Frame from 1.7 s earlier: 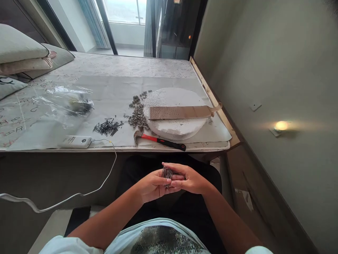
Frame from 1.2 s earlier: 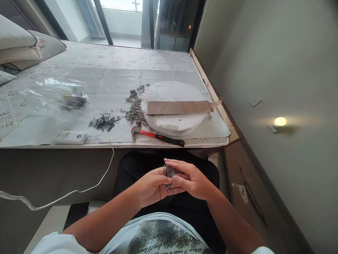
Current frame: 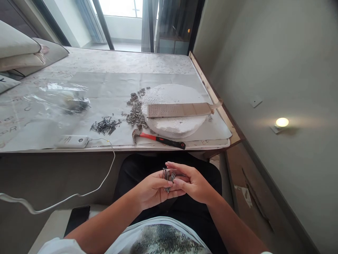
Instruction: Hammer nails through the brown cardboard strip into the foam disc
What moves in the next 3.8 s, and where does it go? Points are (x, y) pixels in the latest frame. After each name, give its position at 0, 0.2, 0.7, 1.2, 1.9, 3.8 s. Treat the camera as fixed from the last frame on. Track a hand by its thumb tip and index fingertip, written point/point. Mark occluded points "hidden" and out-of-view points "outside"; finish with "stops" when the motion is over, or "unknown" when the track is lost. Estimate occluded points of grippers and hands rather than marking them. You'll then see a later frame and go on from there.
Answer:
small bunch of steel nails: (168, 178) (160, 174) hidden hidden (125, 135) (123, 137)
left hand: (174, 186)/(182, 173) (166, 178)/(172, 167) (127, 137)/(128, 134) (128, 134)/(127, 133) (122, 135)/(124, 135) (73, 242)/(61, 235)
right hand: (174, 181)/(167, 163) (176, 177)/(171, 159) (176, 177)/(170, 164) (177, 175)/(171, 167) (177, 179)/(171, 171) (173, 185)/(167, 179)

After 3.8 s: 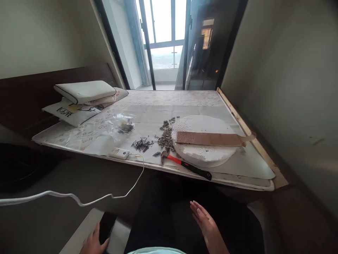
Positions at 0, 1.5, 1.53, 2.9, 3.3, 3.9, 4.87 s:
claw hammer with red and black handle: (181, 162) (181, 162) (181, 162) (181, 162) (179, 162) hidden (215, 169)
single steel nail: hidden hidden hidden hidden (153, 159) hidden (177, 139)
left hand: (105, 237)/(99, 226) (158, 167)/(161, 164) (158, 163)/(161, 160) (155, 154)/(156, 153) (156, 162)/(156, 160) (151, 169)/(154, 168) (179, 140)/(181, 144)
right hand: (199, 210)/(192, 203) (194, 205)/(189, 199) (195, 205)/(189, 200) (247, 193)/(244, 196) (186, 167)/(184, 165) unknown

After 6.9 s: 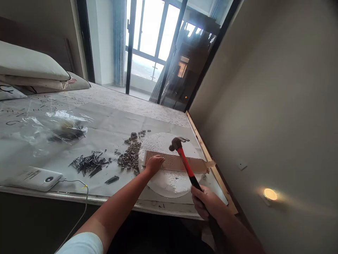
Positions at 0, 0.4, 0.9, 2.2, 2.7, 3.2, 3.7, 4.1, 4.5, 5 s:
claw hammer with red and black handle: (192, 177) (186, 173) (181, 176) (181, 178) (182, 177) (176, 182) (179, 194) (191, 221) (197, 230) (201, 228)
left hand: (164, 159)/(162, 165) (164, 160)/(162, 164) (163, 160)/(162, 165) (163, 160)/(162, 166) (162, 161)/(161, 166) (157, 155)/(160, 155) (149, 157)/(153, 153) (111, 179)/(109, 184) (115, 178)/(112, 182) (129, 165)/(129, 165)
right hand: (188, 186)/(197, 198) (178, 180)/(186, 189) (175, 185)/(182, 191) (174, 189)/(180, 193) (175, 188)/(180, 192) (175, 194)/(179, 195) (174, 209)/(180, 213) (188, 251)/outside outside outside

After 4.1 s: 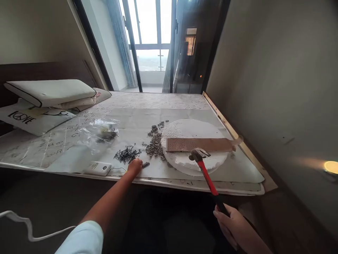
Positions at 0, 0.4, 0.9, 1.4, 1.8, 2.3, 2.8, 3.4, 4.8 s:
claw hammer with red and black handle: (212, 189) (219, 196) (225, 195) (227, 193) (228, 191) (216, 163) (202, 155) (196, 159) (224, 192)
single steel nail: hidden hidden (151, 150) (184, 140) (183, 141) (183, 143) (182, 145) (178, 140) hidden
left hand: (142, 164)/(141, 167) (144, 163)/(143, 165) (152, 151)/(152, 151) (187, 140)/(185, 143) (186, 141)/(184, 145) (185, 144)/(184, 146) (184, 145)/(184, 148) (178, 142)/(179, 142) (144, 164)/(144, 164)
right hand: (211, 210)/(217, 219) (218, 217)/(224, 226) (224, 218)/(230, 228) (226, 215)/(233, 225) (226, 212)/(233, 221) (214, 175)/(220, 179) (198, 165)/(204, 166) (197, 169)/(201, 169) (225, 217)/(229, 224)

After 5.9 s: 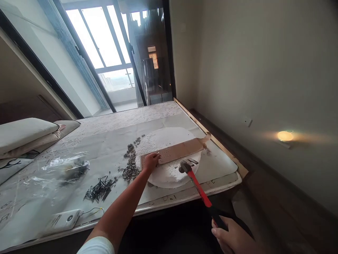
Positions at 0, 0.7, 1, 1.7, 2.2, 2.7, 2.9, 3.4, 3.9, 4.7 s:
claw hammer with red and black handle: (205, 198) (199, 193) (184, 174) (173, 172) (173, 165) (172, 172) (170, 173) (174, 175) (178, 187) (173, 198)
left hand: (161, 155)/(161, 158) (162, 158)/(162, 161) (160, 159)/(161, 162) (161, 160)/(162, 162) (161, 160)/(162, 162) (160, 160)/(161, 162) (160, 161)/(162, 163) (155, 159)/(156, 159) (130, 170)/(134, 169) (121, 184)/(124, 181)
right hand: (211, 231)/(214, 235) (201, 218)/(209, 224) (186, 190)/(191, 191) (175, 184)/(178, 182) (173, 184)/(176, 182) (174, 186)/(176, 182) (175, 187)/(177, 183) (177, 190)/(178, 186) (180, 202)/(183, 199) (175, 219)/(183, 217)

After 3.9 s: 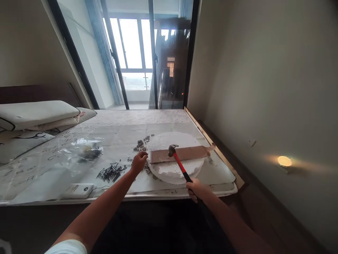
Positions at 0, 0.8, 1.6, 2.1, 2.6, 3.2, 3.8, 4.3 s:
claw hammer with red and black handle: (185, 174) (184, 175) (184, 154) (186, 154) (190, 156) (189, 158) (186, 158) (181, 163)
left hand: (146, 155)/(148, 155) (135, 166)/(137, 164) (133, 174)/(134, 175) (171, 147)/(171, 152) (173, 148)/(171, 155) (173, 150)/(171, 156) (172, 152)/(171, 157) (171, 152)/(171, 157)
right hand: (185, 185)/(187, 183) (183, 190)/(190, 189) (182, 166)/(185, 166) (185, 164)/(187, 164) (189, 165)/(190, 167) (188, 168)/(191, 170) (183, 168)/(185, 171) (179, 171)/(183, 174)

